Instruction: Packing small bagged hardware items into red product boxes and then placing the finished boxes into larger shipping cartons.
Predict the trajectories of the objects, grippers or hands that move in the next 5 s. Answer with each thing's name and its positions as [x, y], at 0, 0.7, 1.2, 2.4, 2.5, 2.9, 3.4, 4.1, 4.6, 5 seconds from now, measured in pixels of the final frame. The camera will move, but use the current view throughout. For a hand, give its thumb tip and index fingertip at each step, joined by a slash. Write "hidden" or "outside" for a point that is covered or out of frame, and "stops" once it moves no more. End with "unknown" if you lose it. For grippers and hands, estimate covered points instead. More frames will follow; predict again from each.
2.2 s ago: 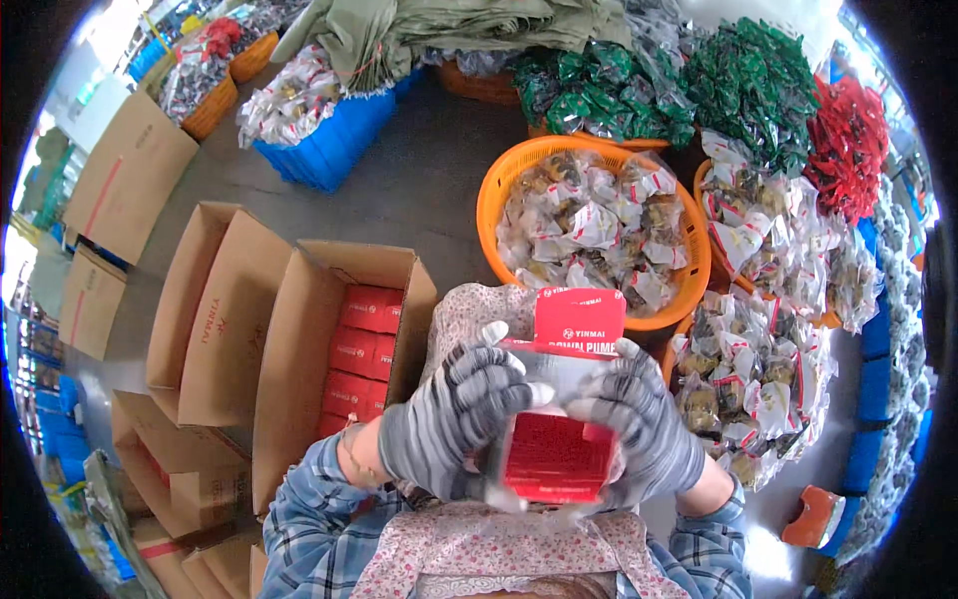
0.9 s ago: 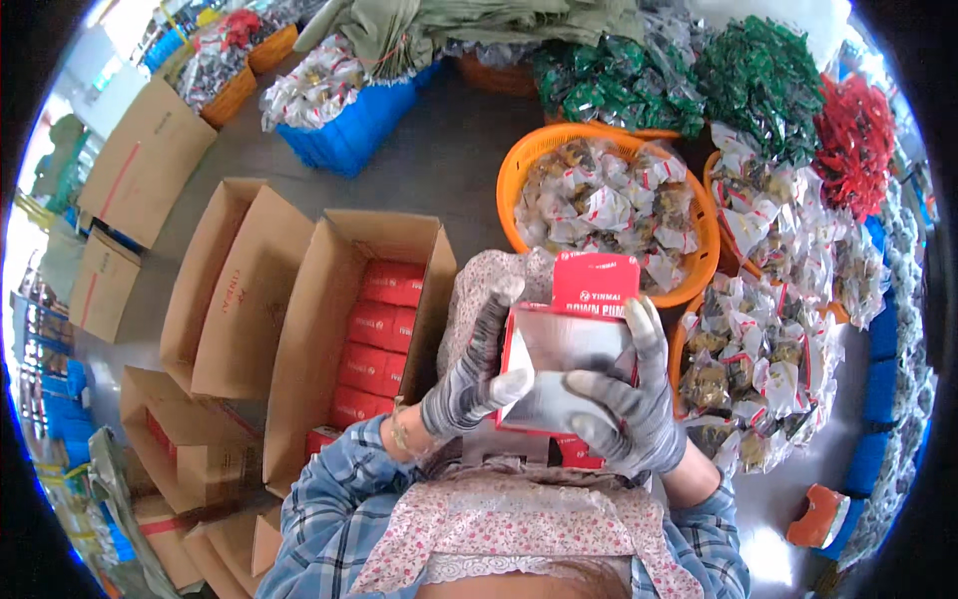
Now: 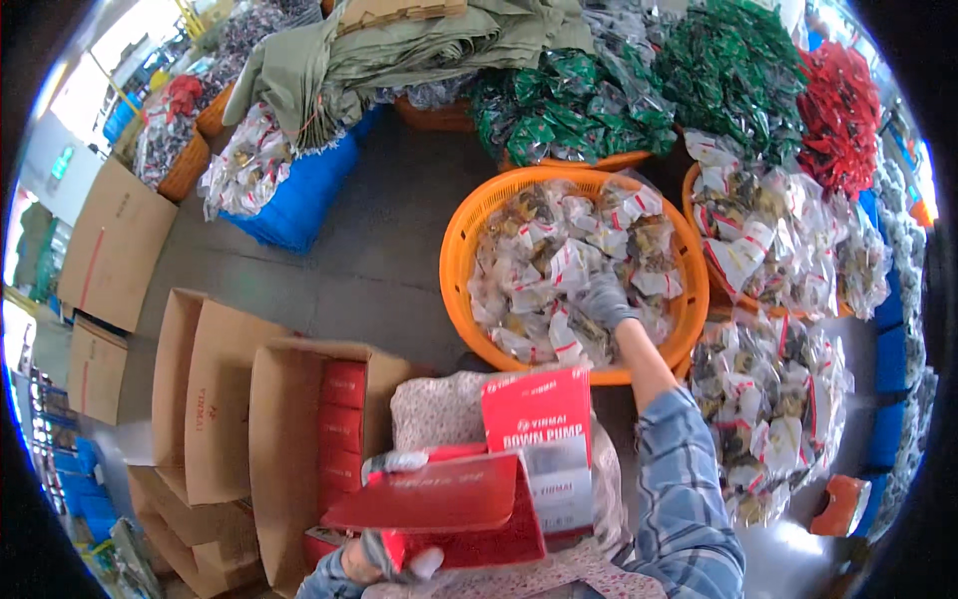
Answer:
red product box: [449, 509] [434, 527] [431, 567] outside outside outside outside outside [277, 559] [346, 565]
bagged brass part: [591, 299] [592, 268] [662, 478] [486, 552] [499, 530] [508, 558] hidden hidden hidden hidden
left hand: [436, 543]/[427, 482] [232, 496]/[243, 470] [468, 558]/[405, 501] [475, 570]/[416, 512] [479, 573]/[430, 532] [491, 584]/[429, 514] [488, 587]/[484, 533] [507, 545]/[500, 502] [343, 545]/[254, 503] [394, 570]/[399, 550]
right hand: [575, 286]/[588, 250] [616, 224]/[602, 226] [728, 413]/[711, 399] [488, 561]/[469, 524] [516, 549]/[502, 510] [558, 574]/[559, 509] [542, 585]/[517, 530] [541, 568]/[521, 502] [686, 463]/[702, 402] [646, 458]/[651, 417]

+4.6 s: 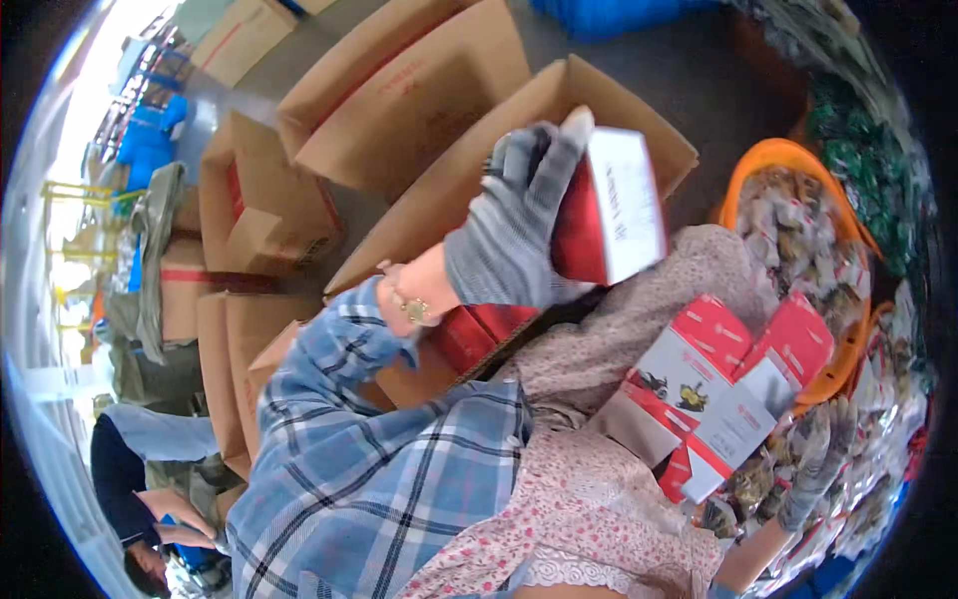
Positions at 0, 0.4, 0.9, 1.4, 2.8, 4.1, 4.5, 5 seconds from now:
red product box: [606, 207] [425, 314] [409, 284] stops
red product box: [716, 397] [716, 397] [694, 391] [753, 386] [708, 393] [732, 373] [733, 328] [789, 207]
left hand: [584, 272]/[587, 129] [459, 353]/[490, 337] [643, 409]/[691, 350] [725, 459]/[815, 389] [734, 423]/[806, 351] [783, 398]/[836, 297] [765, 362]/[799, 259] [849, 213]/[824, 183]
right hand: [823, 434]/[846, 403] [805, 408]/[820, 383] [714, 407]/[773, 352] [855, 347]/[851, 340] [729, 451]/[789, 364] [774, 438]/[807, 366] [828, 258]/[828, 249] [785, 158]/[795, 163]

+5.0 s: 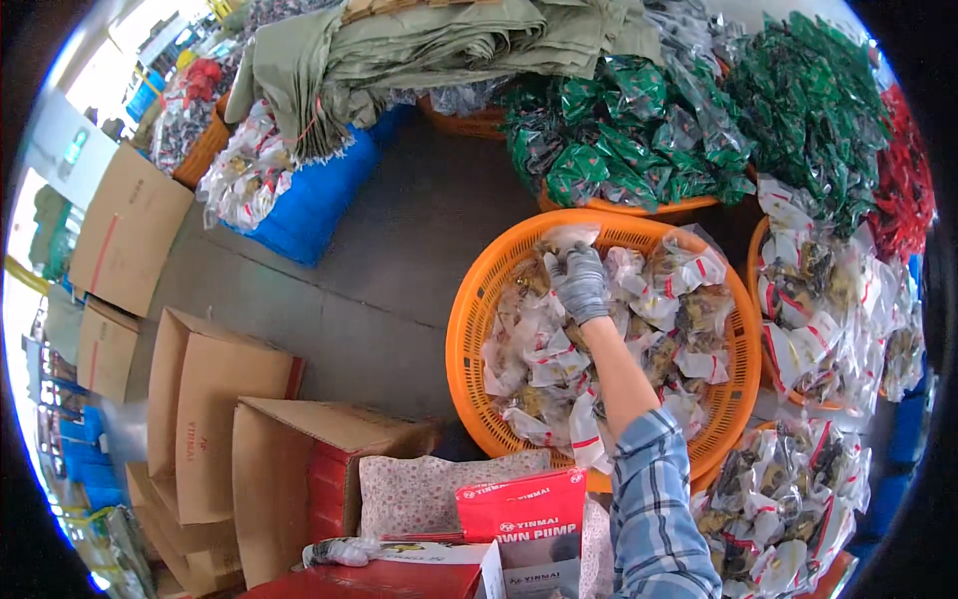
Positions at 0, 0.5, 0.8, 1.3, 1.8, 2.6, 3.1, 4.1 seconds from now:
red product box: [397, 574] outside outside outside outside outside outside [326, 573]
bagged brass part: [569, 244] [577, 245] [645, 401] outside outside hidden hidden hidden
left hand: outside/[418, 534] outside/[452, 551] outside outside outside outside outside [331, 572]/[334, 555]
right hand: [544, 259]/[566, 241] [556, 268]/[581, 238] [657, 429]/[655, 351] outside outside outside outside outside/[658, 573]

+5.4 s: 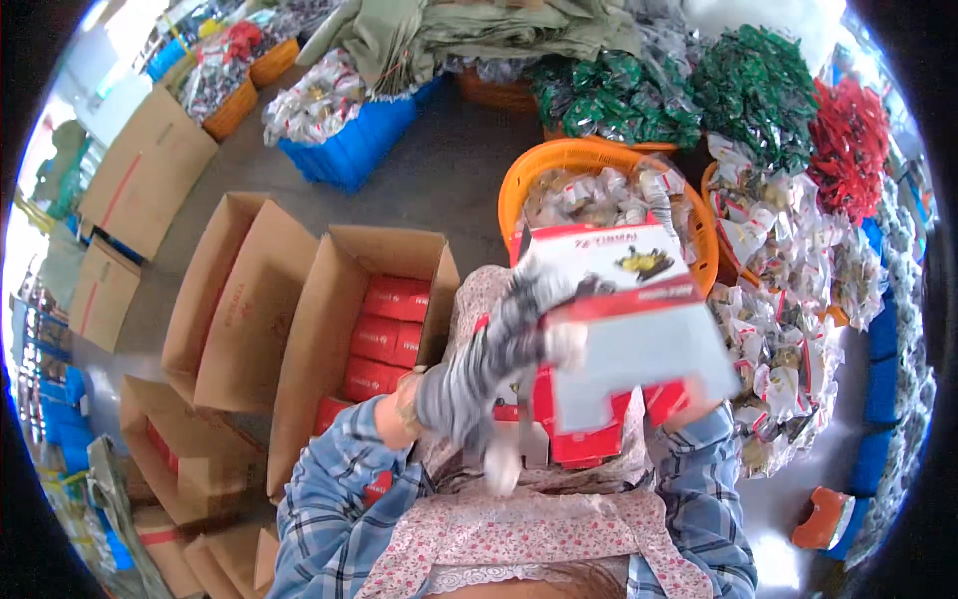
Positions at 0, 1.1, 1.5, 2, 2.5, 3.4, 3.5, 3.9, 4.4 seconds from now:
red product box: [621, 329] [592, 353] [580, 376] [563, 355] [602, 332] [492, 330] [493, 335] [511, 308] [536, 265]
bagged brass part: hidden hidden hidden hidden hidden hidden hidden [590, 202] [624, 203]
left hand: [569, 435]/[583, 292] [559, 427]/[586, 348] [573, 413]/[581, 320] [558, 407]/[567, 364] [533, 491]/[587, 428] [442, 310]/[453, 301] [439, 316]/[449, 306] [447, 314]/[454, 305] [498, 312]/[492, 261]
right hand: [640, 193]/[623, 202] [621, 434]/[617, 359] [592, 435]/[582, 366] [584, 406]/[591, 362] [609, 404]/[671, 299] [596, 221]/[605, 206] [591, 228]/[600, 215] [576, 207]/[608, 199] [635, 203]/[623, 201]

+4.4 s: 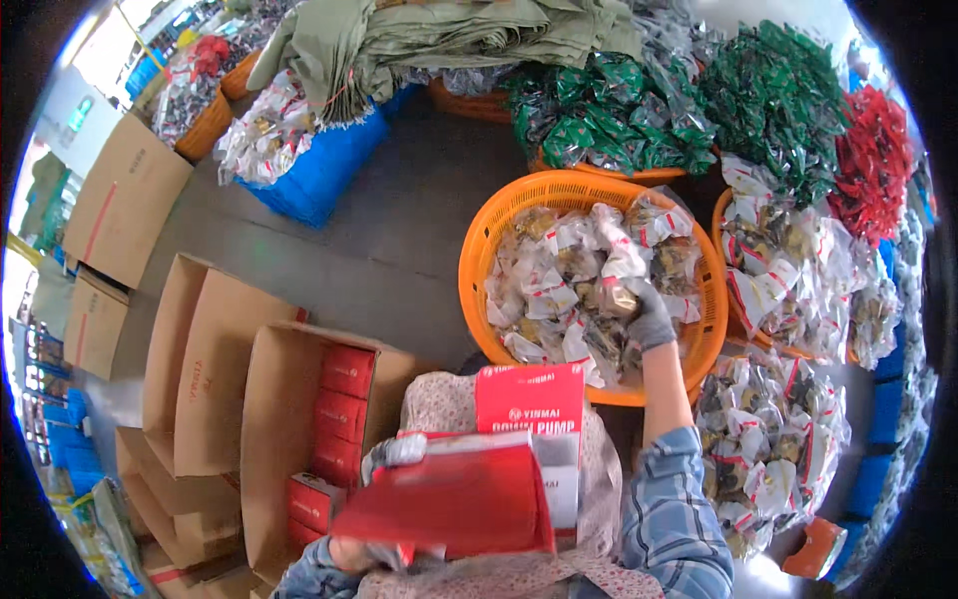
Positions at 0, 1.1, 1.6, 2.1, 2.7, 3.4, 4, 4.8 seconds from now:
red product box: [449, 494] [478, 567] [499, 546] [513, 540] [381, 562] [336, 530] stops
red product box: [531, 434] [531, 434] [531, 434] [531, 434] [531, 434] [531, 434] [534, 518] [517, 519]
bagged brass part: [618, 277] [469, 568] hidden hidden hidden hidden hidden hidden
left hand: [407, 534]/[399, 475] [455, 588]/[406, 530] [478, 578]/[483, 532] [479, 560]/[497, 506] [420, 597]/[326, 517] [365, 514]/[358, 484] [462, 590]/[455, 545] outside
right hand: [632, 281]/[618, 271] [553, 593]/[557, 533] [545, 575]/[521, 526] [530, 578]/[516, 515] [653, 528]/[694, 450] [558, 540]/[557, 485] [522, 532]/[552, 524] [543, 519]/[579, 432]

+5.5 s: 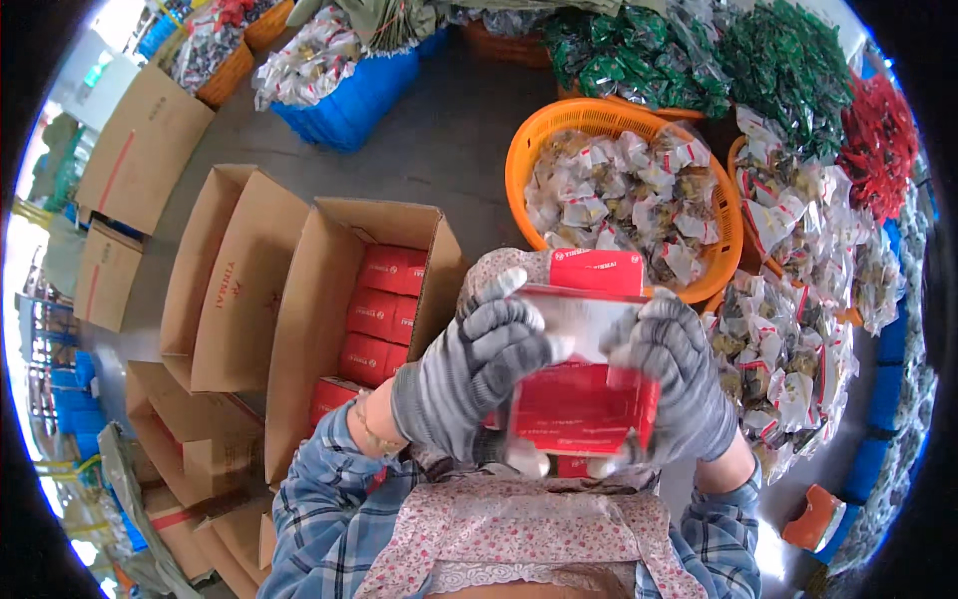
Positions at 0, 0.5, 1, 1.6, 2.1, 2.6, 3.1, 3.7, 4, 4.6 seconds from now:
red product box: [581, 374] [554, 375] [549, 356] [623, 339] [525, 301] [487, 280] [586, 245] [537, 329] [521, 384] [557, 368]
bagged brass part: hidden hidden hidden hidden hidden [615, 164] [694, 178] [528, 362] [537, 345] hidden
left hand: [537, 455]/[560, 358] [560, 388]/[578, 303] [550, 374]/[571, 324] [540, 411]/[484, 250] [504, 361]/[515, 323] [409, 251]/[444, 248] [550, 334]/[532, 258] [544, 340]/[531, 277] [534, 378]/[518, 299] [532, 354]/[502, 273]
right hand: [594, 465]/[610, 356] [579, 401]/[571, 319] [569, 397]/[580, 353] [605, 442]/[653, 263] [629, 167]/[622, 167] [616, 157]/[608, 157] [743, 227]/[698, 171] [549, 370]/[553, 334] [548, 367]/[550, 310] [538, 389]/[545, 362]

